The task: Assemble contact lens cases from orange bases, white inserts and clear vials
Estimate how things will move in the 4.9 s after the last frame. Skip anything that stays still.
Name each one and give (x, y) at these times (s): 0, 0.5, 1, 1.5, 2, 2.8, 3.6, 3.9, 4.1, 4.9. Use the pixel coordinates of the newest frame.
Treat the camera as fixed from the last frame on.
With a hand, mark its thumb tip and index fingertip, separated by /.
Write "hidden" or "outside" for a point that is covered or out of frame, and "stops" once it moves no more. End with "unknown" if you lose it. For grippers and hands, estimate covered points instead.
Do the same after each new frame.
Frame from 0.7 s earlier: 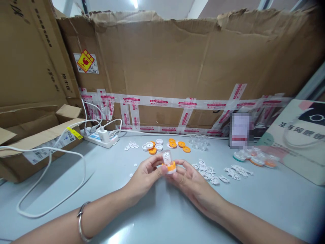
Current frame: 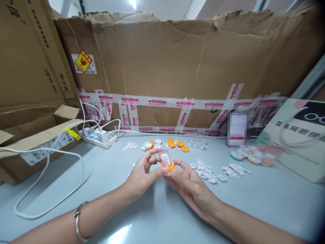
assembled orange lens case with clear vial: (167, 163) (167, 163) (172, 172) (227, 141) (232, 145) hidden (237, 147) stops
small white wheel insert: hidden hidden hidden hidden hidden (124, 147) (174, 172) (172, 171) stops
left hand: (167, 168)/(164, 151) (167, 168)/(162, 153) (172, 183)/(169, 161) (168, 179)/(170, 165) (161, 170)/(164, 160) (126, 148)/(124, 147) (174, 172)/(173, 172) (171, 167)/(169, 166) (153, 144)/(152, 141) (176, 146)/(173, 146)
right hand: (172, 172)/(173, 164) (171, 171)/(177, 165) (168, 175)/(165, 164) (220, 142)/(224, 138) (229, 145)/(232, 141) (209, 141)/(209, 135) (198, 151)/(195, 147) (196, 153)/(193, 149) stops

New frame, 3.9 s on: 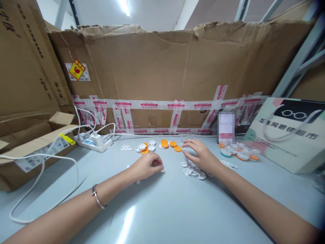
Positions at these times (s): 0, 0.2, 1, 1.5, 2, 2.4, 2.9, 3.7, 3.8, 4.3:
round orange base: (165, 142) (165, 142) (165, 143) (163, 166) (163, 168) (161, 166) stops
tiny pin: hidden hidden hidden hidden hidden hidden hidden (140, 148) (149, 156) hidden
left hand: (161, 165)/(160, 165) (145, 145)/(144, 142) (167, 146)/(165, 146) (164, 172)/(166, 161) (164, 173)/(165, 167) (135, 148)/(135, 149) (119, 163)/(120, 163) (137, 150)/(138, 151) (148, 156)/(148, 158) (160, 164)/(160, 167)
right hand: (185, 151)/(182, 148) (184, 150)/(181, 148) (185, 151)/(182, 149) (184, 152)/(180, 150) (171, 168)/(167, 167) (171, 169)/(165, 168) (172, 168)/(167, 166) (171, 169)/(165, 168) (169, 172)/(163, 169) (167, 175)/(160, 172)

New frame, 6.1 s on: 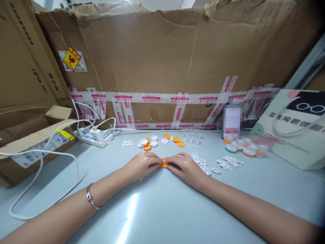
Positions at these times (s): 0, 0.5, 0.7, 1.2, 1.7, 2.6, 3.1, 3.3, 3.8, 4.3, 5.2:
tiny white gear: hidden hidden hidden hidden (131, 162) (147, 155) (161, 162) stops
left hand: (160, 164)/(164, 164) (160, 165)/(164, 165) (161, 165)/(164, 165) (160, 166)/(163, 167) (129, 162)/(132, 163) (143, 158)/(146, 160) (160, 162)/(163, 166) (159, 162)/(163, 166) (158, 163)/(163, 166) (160, 167)/(163, 166) (123, 172)/(126, 169)

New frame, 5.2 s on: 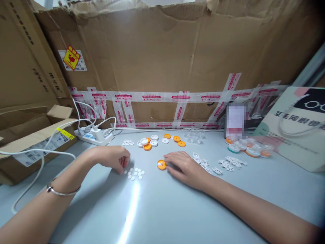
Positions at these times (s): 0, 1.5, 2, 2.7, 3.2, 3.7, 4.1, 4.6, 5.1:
tiny white gear: (125, 169) (163, 163) stops
round white cap: (144, 141) (144, 141) (144, 141) (144, 141) (144, 141) (144, 141) (144, 141) (144, 141) (157, 147)
left hand: (122, 172)/(125, 168) (163, 170)/(161, 163) (163, 169)/(161, 164) (163, 170)/(161, 163) (163, 170)/(162, 164) (163, 170)/(162, 164) (163, 171)/(162, 164) (146, 143)/(145, 143) (154, 144)/(154, 149)
right hand: (170, 168)/(164, 163) (168, 163)/(164, 165) (167, 167)/(163, 167) (167, 168)/(162, 168) (169, 166)/(162, 166) (171, 167)/(161, 168) (171, 165)/(163, 166) (174, 162)/(165, 161) (171, 159)/(166, 151)

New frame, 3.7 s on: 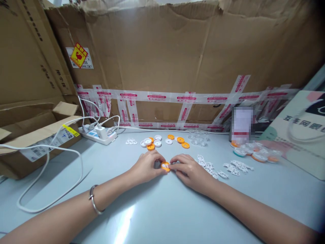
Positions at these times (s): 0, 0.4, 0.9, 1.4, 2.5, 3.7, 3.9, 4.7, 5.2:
round white cap: (148, 141) (148, 141) (149, 141) (163, 148) (176, 157) (165, 162) (165, 162) (166, 167) (165, 163)
left hand: (168, 171)/(166, 165) (168, 172)/(167, 165) (150, 143)/(149, 143) (160, 145)/(159, 150) (168, 174)/(167, 164) (170, 174)/(162, 168) (171, 174)/(163, 168) (169, 178)/(166, 165) (168, 177)/(166, 165)
right hand: (176, 169)/(166, 169) (176, 167)/(167, 167) (180, 164)/(171, 163) (177, 161)/(172, 152) (176, 152)/(174, 152) (165, 163)/(169, 167) (166, 164)/(169, 168) (166, 171)/(169, 174) (166, 167)/(168, 169)

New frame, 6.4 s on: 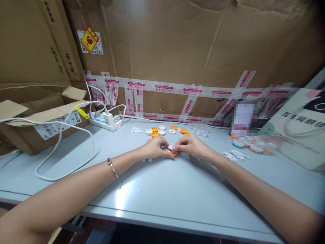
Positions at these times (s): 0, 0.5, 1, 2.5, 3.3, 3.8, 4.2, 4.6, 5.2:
round orange base: (173, 152) (172, 155) (173, 155) (182, 140) (178, 138) (179, 140) (181, 136) (178, 144) (178, 140)
round white cap: (171, 148) (171, 150) (173, 151) (185, 138) (181, 138) (183, 140) (184, 136) (180, 143) (178, 139)
left hand: (176, 158)/(170, 149) (175, 159)/(170, 149) (173, 158)/(171, 151) (175, 144)/(183, 138) (176, 143)/(182, 138) (175, 145)/(182, 141) (180, 144)/(185, 138) (179, 141)/(179, 145) (177, 137)/(179, 142)
right hand: (172, 148)/(174, 152) (172, 154)/(174, 156) (173, 157)/(172, 153) (184, 143)/(176, 132) (177, 144)/(179, 137) (179, 144)/(173, 136) (180, 140)/(175, 135) (179, 147)/(178, 142) (178, 144)/(175, 135)

